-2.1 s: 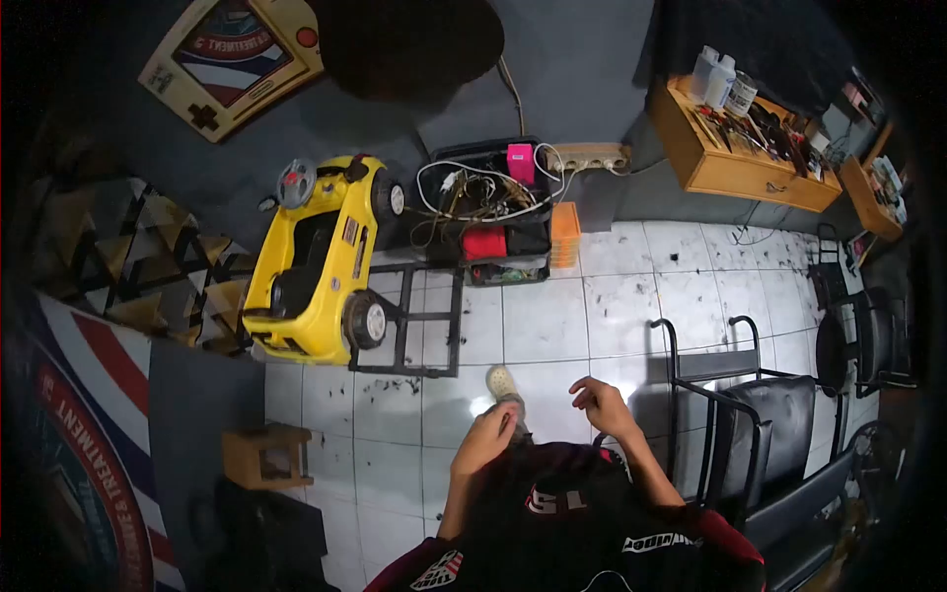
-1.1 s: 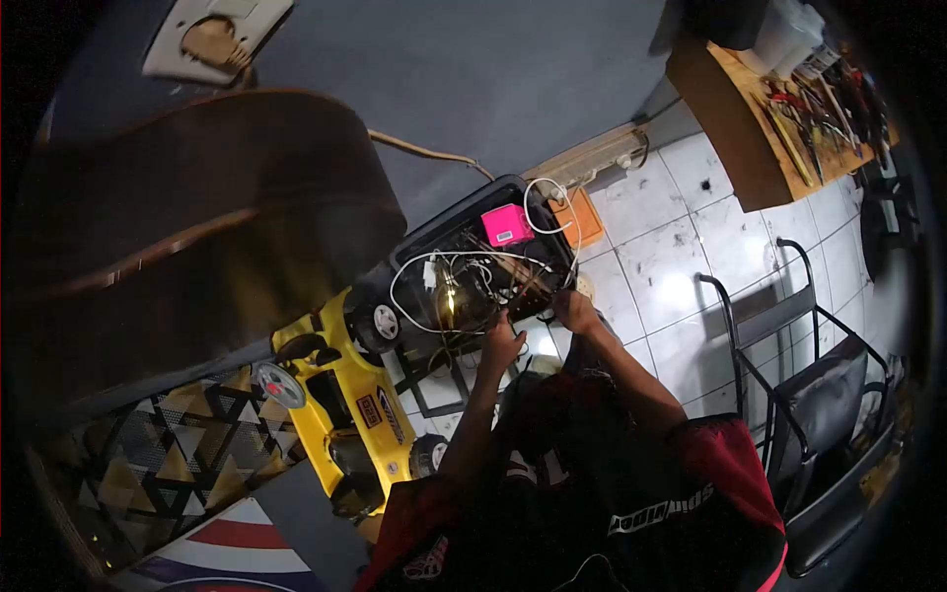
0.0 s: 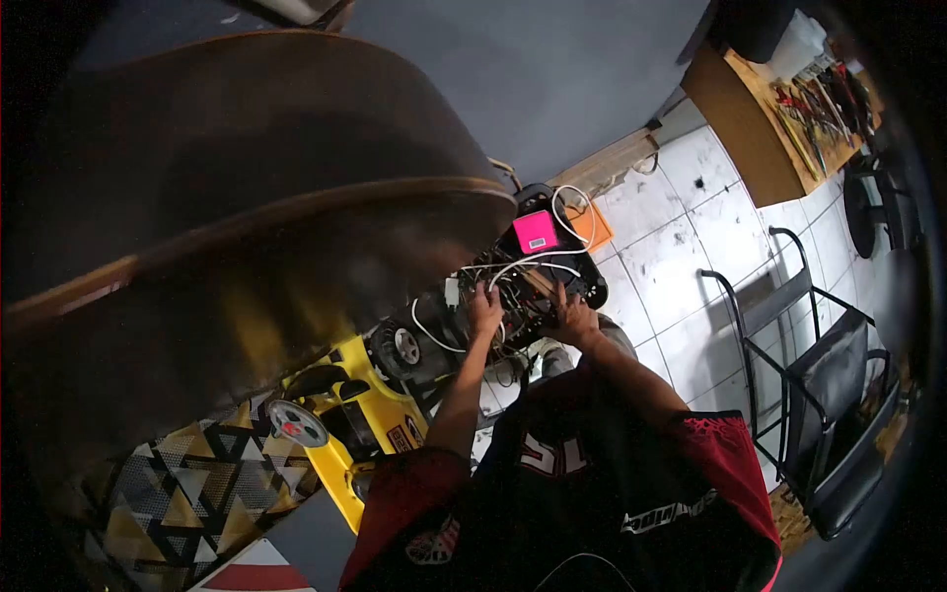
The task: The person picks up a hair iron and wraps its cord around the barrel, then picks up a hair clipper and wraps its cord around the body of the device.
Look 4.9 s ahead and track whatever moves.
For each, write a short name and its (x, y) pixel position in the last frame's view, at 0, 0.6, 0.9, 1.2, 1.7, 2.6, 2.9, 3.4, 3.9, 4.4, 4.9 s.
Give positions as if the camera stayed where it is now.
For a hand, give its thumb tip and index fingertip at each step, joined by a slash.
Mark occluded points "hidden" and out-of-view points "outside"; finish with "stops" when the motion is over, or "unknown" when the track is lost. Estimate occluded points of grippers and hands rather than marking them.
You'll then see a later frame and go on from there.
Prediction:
gold hair iron with black cord: (539, 286) (589, 322) (578, 327) (543, 316) (496, 298) (530, 300) (543, 310) (531, 382) (602, 570) (600, 585) (654, 406)
white cable: (511, 265) (497, 251) (518, 256) (502, 261) (488, 243) (494, 244) (482, 249) (521, 282) stops
left hand: (494, 289)/(487, 285) (485, 275)/(474, 263) (509, 282)/(492, 261) (500, 276)/(482, 270) (477, 268)/(473, 276) (477, 258)/(475, 261) (464, 274)/(461, 273) (509, 271)/(490, 256) (544, 407)/(552, 380) (545, 457)/(554, 426) (542, 483)/(547, 450)
right hand: (545, 327)/(562, 276) (600, 347)/(617, 339) (589, 349)/(601, 339) (563, 333)/(570, 316) (521, 307)/(497, 269) (578, 317)/(573, 299) (602, 339)/(593, 311) (625, 421)/(609, 384) (623, 510)/(626, 491) (602, 526)/(603, 505) (600, 474)/(605, 457)

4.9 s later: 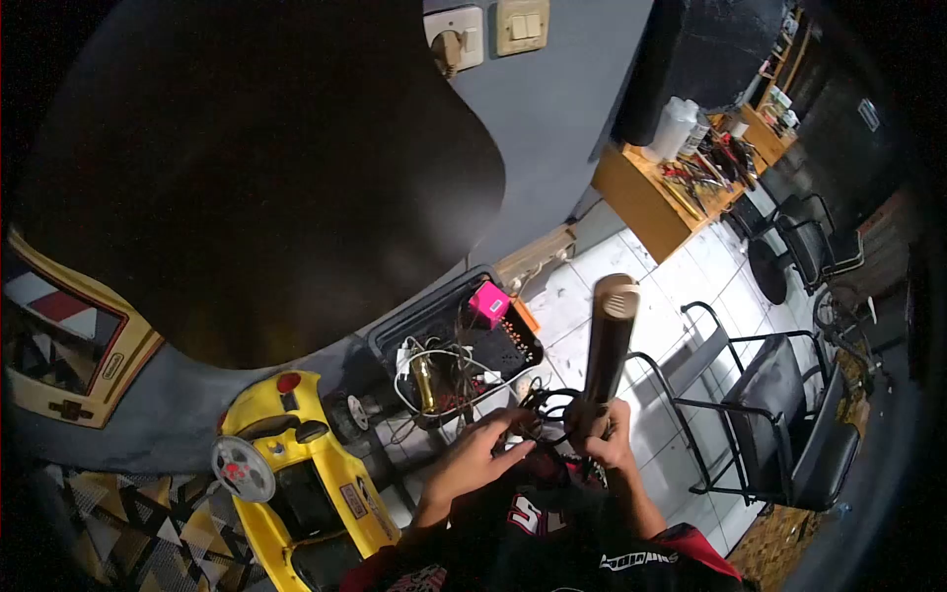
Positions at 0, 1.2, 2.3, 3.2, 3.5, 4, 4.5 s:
gold hair iron with black cord: (607, 363) (674, 575) outside outside outside outside outside
left hand: (531, 447)/(527, 420) outside outside outside outside outside outside
right hand: (580, 441)/(579, 424) outside outside outside outside outside outside

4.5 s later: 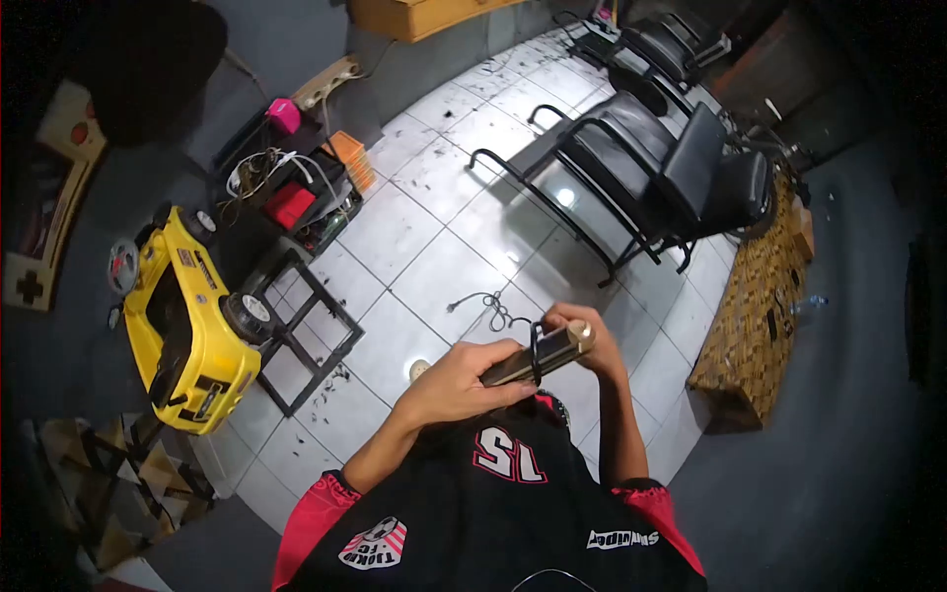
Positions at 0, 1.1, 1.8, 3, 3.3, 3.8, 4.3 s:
gold hair iron with black cord: (496, 374) (469, 401) (470, 345) (501, 395) (483, 352) (428, 302) (465, 380)
left hand: (531, 390)/(521, 372) (519, 403)/(516, 364) (499, 335)/(488, 342) (543, 417)/(543, 383) (526, 367)/(521, 319) (470, 299)/(447, 266) (520, 399)/(515, 372)
right hand: (548, 317)/(547, 331) (549, 342)/(549, 329) (573, 389)/(571, 377) (554, 329)/(553, 326) (551, 338)/(540, 345) (561, 396)/(552, 381) (552, 326)/(555, 313)

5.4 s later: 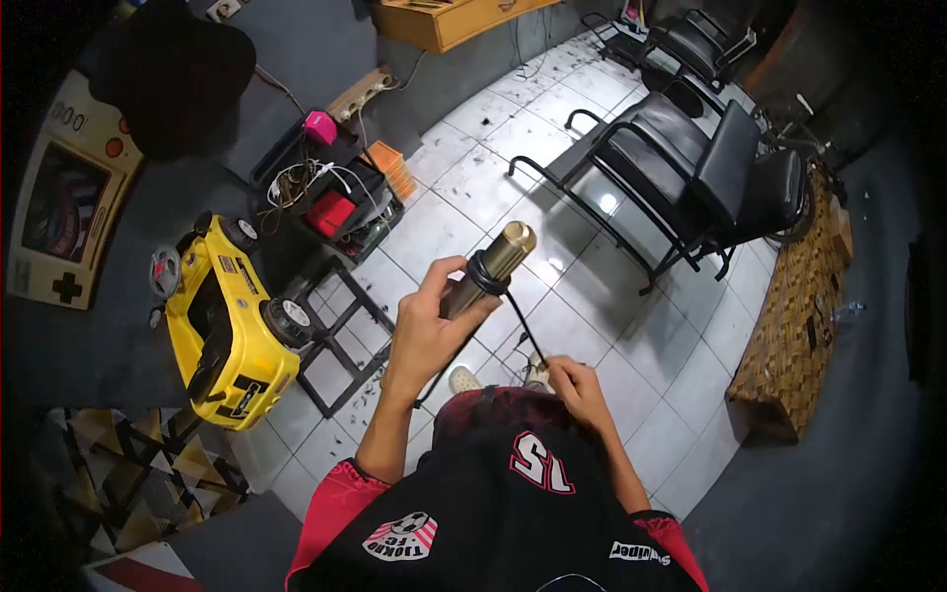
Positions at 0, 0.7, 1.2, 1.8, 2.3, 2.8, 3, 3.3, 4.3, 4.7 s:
gold hair iron with black cord: (456, 300) (493, 394) (491, 369) (440, 323) (496, 394) (475, 349) (456, 326) (465, 343) (420, 369) (389, 364)
left hand: (494, 301)/(467, 265) (545, 403)/(537, 381) (526, 387)/(526, 349) (471, 315)/(453, 294) (532, 404)/(529, 388) (510, 359)/(503, 320) (488, 331)/(479, 292) (501, 336)/(492, 318) (441, 372)/(423, 348) (408, 364)/(396, 343)
right hand: (553, 368)/(547, 370) (577, 326)/(586, 316) (548, 350)/(549, 367) (584, 394)/(583, 390) (566, 327)/(576, 321) (543, 358)/(546, 378) (544, 387)/(551, 405) (548, 413)/(560, 413) (516, 376)/(519, 382) (467, 411)/(457, 389)

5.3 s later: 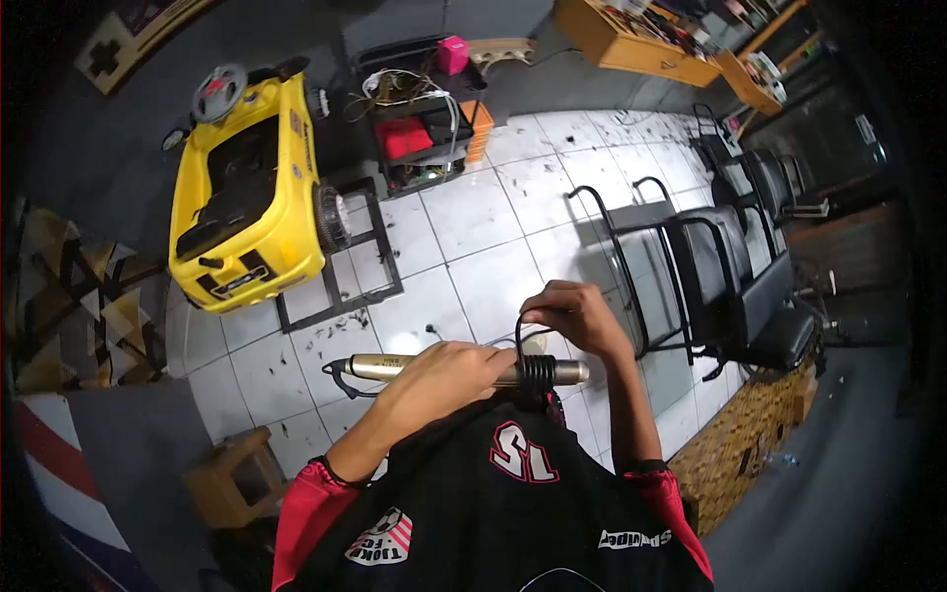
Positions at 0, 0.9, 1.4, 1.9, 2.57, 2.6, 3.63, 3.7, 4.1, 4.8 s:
gold hair iron with black cord: (466, 370) (381, 314) (453, 396) (398, 344) (443, 386) (447, 388) (447, 365) (455, 376) (472, 402) (481, 394)
left hand: (492, 389)/(503, 358) (407, 311)/(387, 283) (482, 417)/(487, 391) (431, 351)/(401, 313) (486, 399)/(479, 366) (488, 403)/(480, 371) (466, 380)/(459, 342) (471, 393)/(470, 353) (496, 416)/(484, 389) (488, 413)/(489, 382)
right hand: (527, 315)/(529, 309) (526, 406)/(523, 393) (516, 307)/(525, 296) (494, 369)/(492, 375) (522, 362)/(528, 350) (521, 359)/(527, 348) (518, 398)/(517, 386) (523, 388)/(521, 376) (529, 381)/(524, 370) (516, 365)/(513, 361)

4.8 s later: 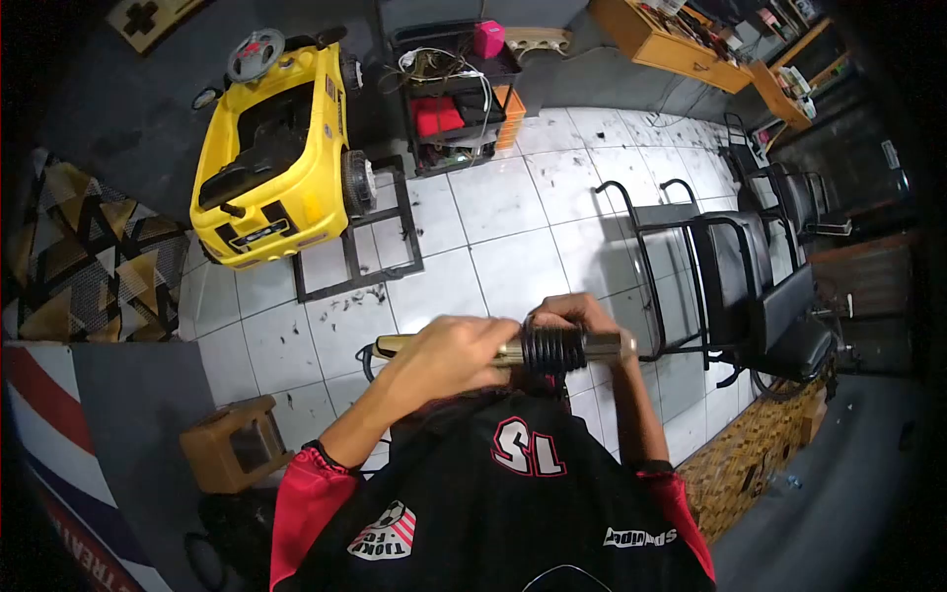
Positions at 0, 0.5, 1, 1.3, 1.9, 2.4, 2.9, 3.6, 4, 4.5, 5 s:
gold hair iron with black cord: (500, 349) (432, 266) (486, 331) (493, 366) (480, 294) (559, 389) (707, 441) (715, 476) (733, 469) (701, 460) (688, 455)
left hand: (505, 371)/(509, 336) (457, 273)/(436, 244) (498, 346)/(508, 320) (501, 391)/(519, 363) (490, 316)/(493, 267) (557, 408)/(574, 393) (695, 462)/(726, 429) (706, 492)/(729, 461) (726, 483)/(742, 457) (691, 478)/(710, 445) (686, 470)/(693, 439)
right hand: (538, 327)/(534, 323) (531, 367)/(540, 384) (583, 346)/(599, 333) (566, 286)/(575, 279) (514, 385)/(514, 372) (629, 392)/(631, 385) (713, 428)/(700, 424) (717, 445)/(712, 442) (704, 454)/(708, 450) (705, 474)/(696, 478) (696, 476)/(692, 473)

